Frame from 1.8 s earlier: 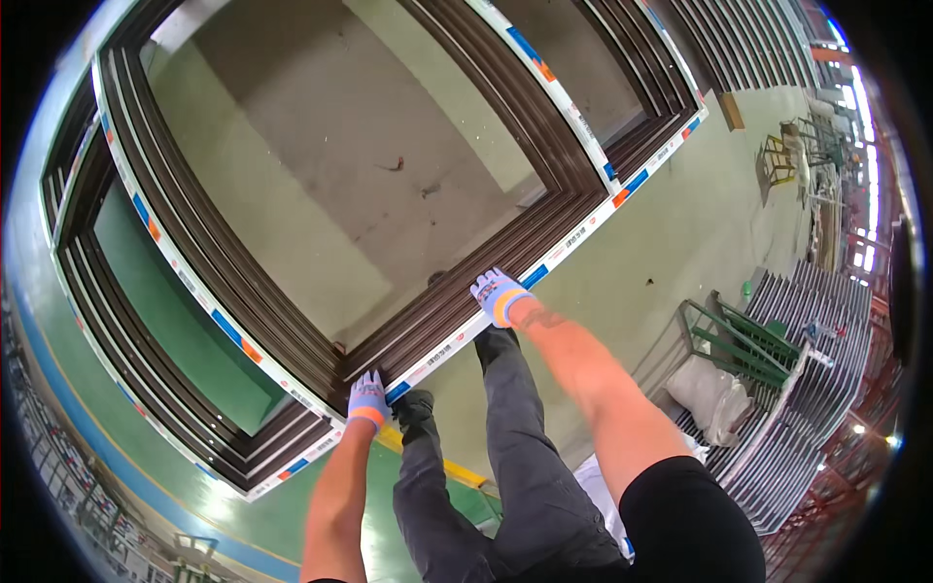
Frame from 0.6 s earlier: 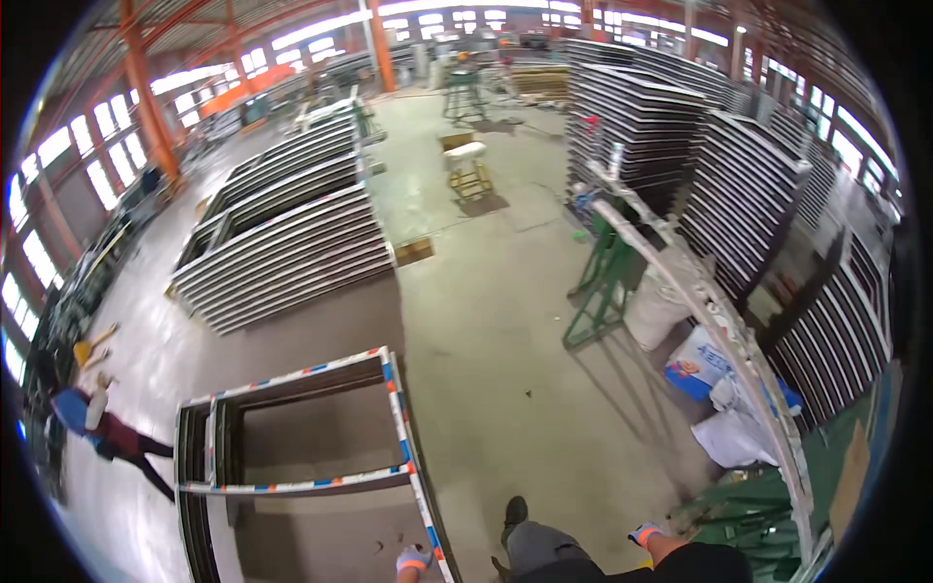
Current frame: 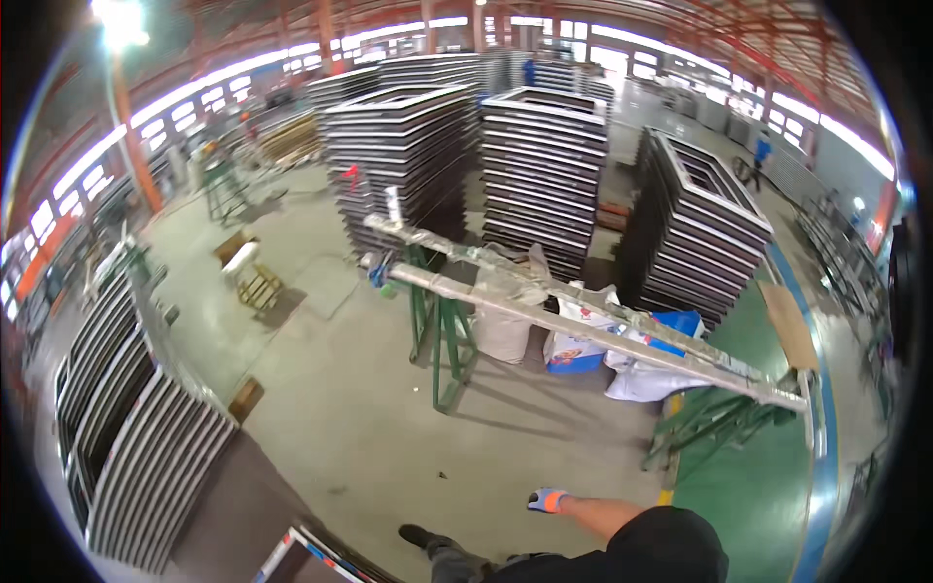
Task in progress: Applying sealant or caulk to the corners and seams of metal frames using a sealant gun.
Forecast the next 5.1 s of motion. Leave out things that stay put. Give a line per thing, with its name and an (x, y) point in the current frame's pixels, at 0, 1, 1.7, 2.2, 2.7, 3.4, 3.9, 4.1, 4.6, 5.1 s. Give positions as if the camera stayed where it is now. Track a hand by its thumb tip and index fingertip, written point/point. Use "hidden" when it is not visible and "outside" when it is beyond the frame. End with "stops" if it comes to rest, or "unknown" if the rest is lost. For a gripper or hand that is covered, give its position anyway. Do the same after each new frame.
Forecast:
metal caulking gun with red handle: (353, 181) (353, 181) (353, 181) (353, 181) (296, 202) (215, 240) (183, 265) (173, 270) (148, 291) (140, 315)
white sealant cartridge with nozzle: hidden (365, 197) (365, 197) hidden hidden (205, 257) (174, 284) (165, 290) (142, 317) (132, 331)
left hand: outside (285, 442)/(285, 451) (236, 320)/(238, 321) (269, 366)/(273, 377) (251, 338)/(255, 348) (226, 297)/(230, 302) (181, 287)/(188, 286) (167, 289)/(174, 288) (140, 307)/(145, 307) (141, 320)/(140, 326)
right hand: (529, 506)/(532, 504) (382, 328)/(391, 331) (358, 226)/(363, 233) (381, 178)/(379, 185) (344, 184)/(343, 189) (226, 240)/(226, 244) (195, 260)/(190, 261) (187, 267)/(180, 269) (168, 287)/(163, 293) (145, 297)/(143, 309)

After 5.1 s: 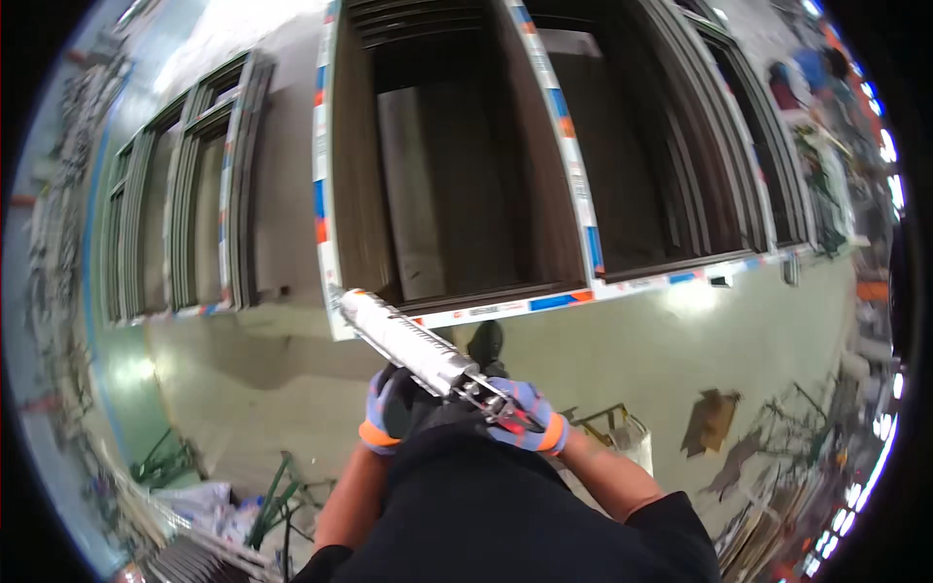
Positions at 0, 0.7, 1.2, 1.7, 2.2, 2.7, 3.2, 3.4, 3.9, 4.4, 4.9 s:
metal caulking gun with red handle: (459, 379) (435, 299) (261, 297) (266, 203) (243, 89) (252, 23) outside outside outside outside outside
white sealant cartridge with nozzle: (401, 338) (356, 271) (199, 300) (216, 184) (209, 71) (230, 4) outside outside outside outside outside
left hand: (421, 381)/(426, 360) (277, 445)/(281, 443) (305, 455)/(308, 456) (234, 354)/(238, 354) (221, 287)/(224, 292) (200, 90)/(202, 92) (215, 94)/(216, 104) (222, 66)/(224, 72) outside outside outside
right hand: (487, 433)/(479, 396) (425, 362)/(414, 344) (246, 353)/(243, 348) (240, 238)/(244, 222) (214, 105)/(219, 95) (226, 30)/(232, 24) outside outside outside outside outside

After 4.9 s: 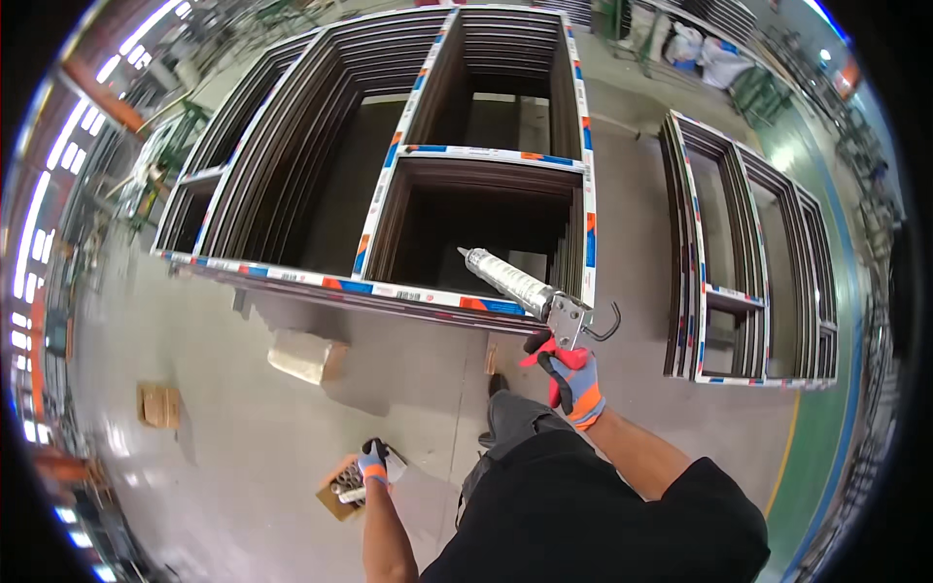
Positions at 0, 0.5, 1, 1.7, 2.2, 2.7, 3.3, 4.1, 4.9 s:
metal caulking gun with red handle: (551, 308) (539, 294) (537, 270) (547, 251) (544, 249) (543, 246) (541, 248) (538, 258) (542, 252)
white sealant cartridge with nozzle: (509, 281) (514, 262) (550, 232) (560, 214) (558, 213) (555, 211) (553, 212) (543, 221) (547, 219)
left hand: (376, 440)/(379, 440) (351, 275)/(341, 268) (382, 207)/(364, 204) (379, 209)/(362, 206) (377, 208)/(362, 207) (377, 209)/(363, 206) (377, 207)/(363, 206) (381, 205)/(363, 205) (384, 204)/(365, 204)
right hand: (541, 358)/(536, 357) (527, 346)/(530, 332) (526, 307)/(537, 286) (538, 284)/(550, 261) (537, 280)/(548, 259) (535, 276)/(545, 259) (533, 279)/(544, 260) (530, 286)/(534, 267) (541, 287)/(545, 264)

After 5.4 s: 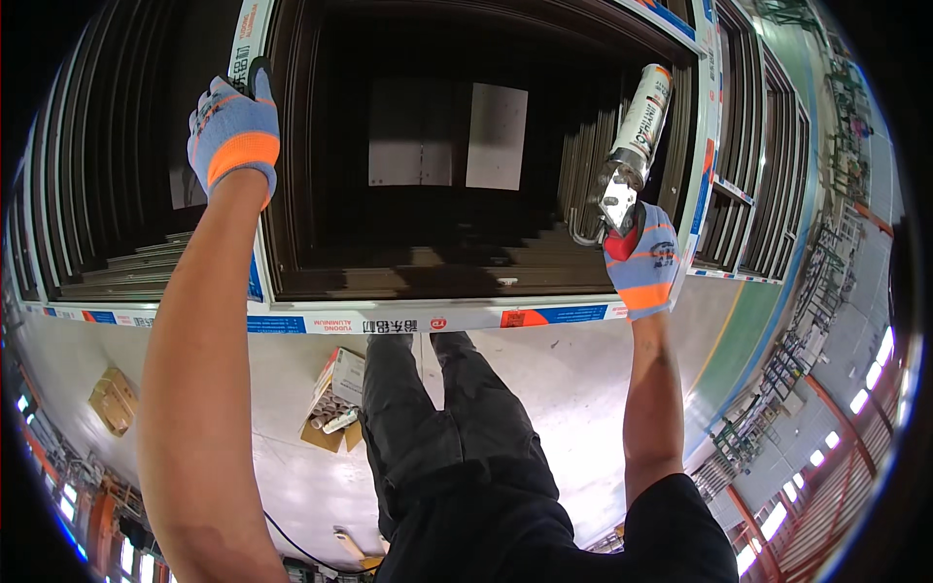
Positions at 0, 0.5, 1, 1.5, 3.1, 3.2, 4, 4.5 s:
metal caulking gun with red handle: (624, 175) (622, 173) (623, 171) (629, 177) (510, 150) (506, 144) (483, 103) (484, 109)
white sealant cartridge with nozzle: (641, 115) (641, 114) (640, 113) (646, 116) (413, 53) (409, 48) (395, 11) (399, 20)
right hand: (618, 235)/(633, 206) (614, 232)/(630, 202) (612, 231)/(632, 201) (614, 237)/(637, 211) (489, 260)/(473, 211) (483, 257)/(464, 205) (457, 196)/(440, 157) (451, 204)/(442, 161)

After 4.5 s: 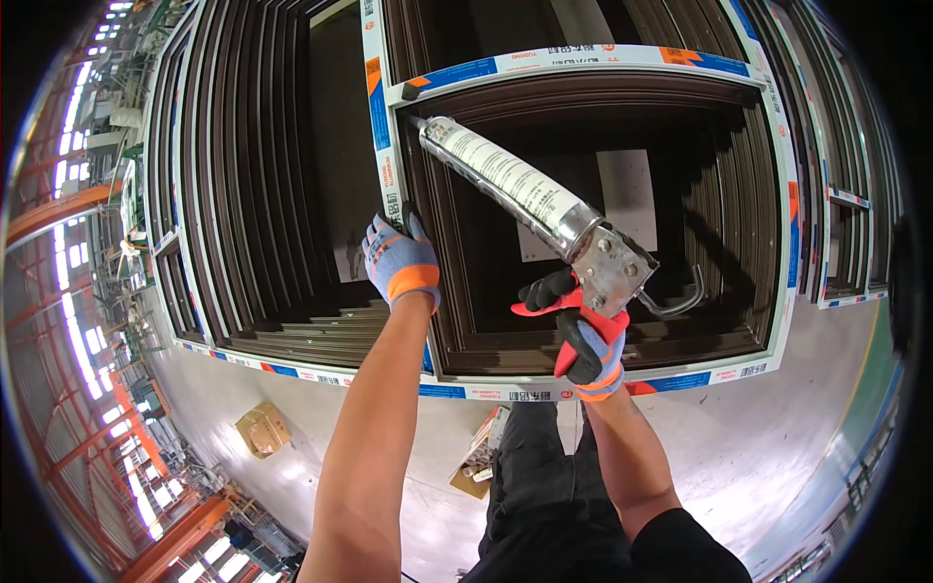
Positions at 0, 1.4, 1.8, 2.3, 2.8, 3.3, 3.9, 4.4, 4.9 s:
metal caulking gun with red handle: (583, 242) (573, 249) (667, 430) (646, 435) (537, 577) outside outside (476, 579) (519, 507)
white sealant cartridge with nozzle: (506, 179) (494, 184) (617, 288) (537, 388) (449, 550) outside outside outside (481, 580)
left hand: (407, 213)/(378, 217) (413, 210)/(382, 215) (423, 232)/(388, 224) outside outside outside outside outside (492, 579)/(486, 580)
right hand: (567, 320)/(558, 288) (579, 331)/(558, 301) (646, 462)/(663, 420) (677, 475)/(681, 453) (602, 551)/(587, 537) outside outside (508, 580)/(492, 582) (528, 512)/(529, 498)

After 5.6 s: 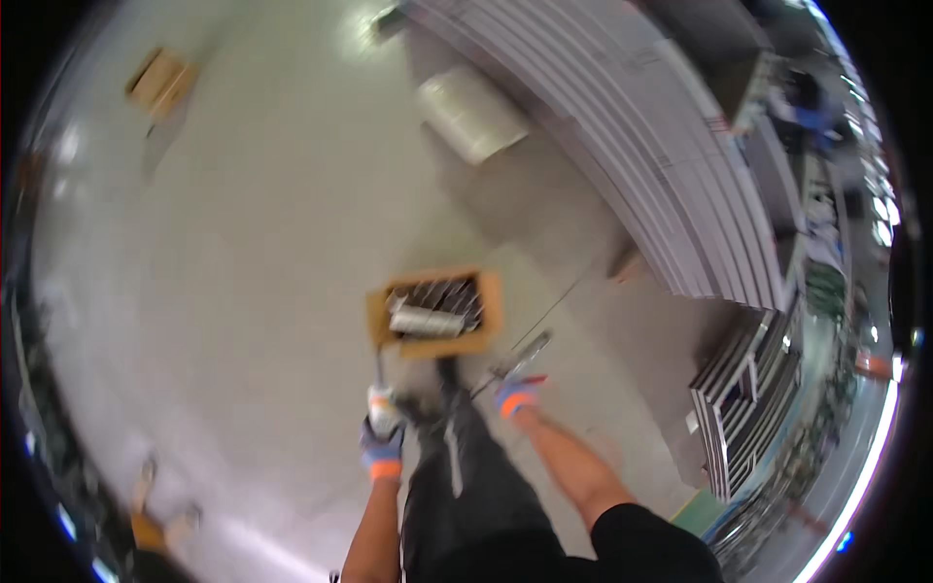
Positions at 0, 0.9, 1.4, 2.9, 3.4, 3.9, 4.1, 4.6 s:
metal caulking gun with red handle: (510, 367) (486, 317) (485, 317) (465, 276) (465, 276) (465, 276) (465, 276) hidden
white sealant cartridge with nozzle: (382, 410) (351, 420) (374, 406) (516, 486) (623, 531) (722, 504) (751, 462) (803, 360)
left hand: (402, 427)/(375, 417) (376, 436)/(351, 424) (397, 420)/(375, 411) (497, 506)/(499, 483) (596, 545)/(604, 521) (708, 516)/(716, 496) (738, 470)/(748, 452) (798, 368)/(802, 352)
right hand: (505, 401)/(506, 382) (459, 334)/(463, 329) (459, 331)/(461, 327) (552, 472)/(551, 466) (649, 535)/(645, 532) (731, 509)/(731, 505) (760, 470)/(759, 466) (669, 471)/(663, 472)

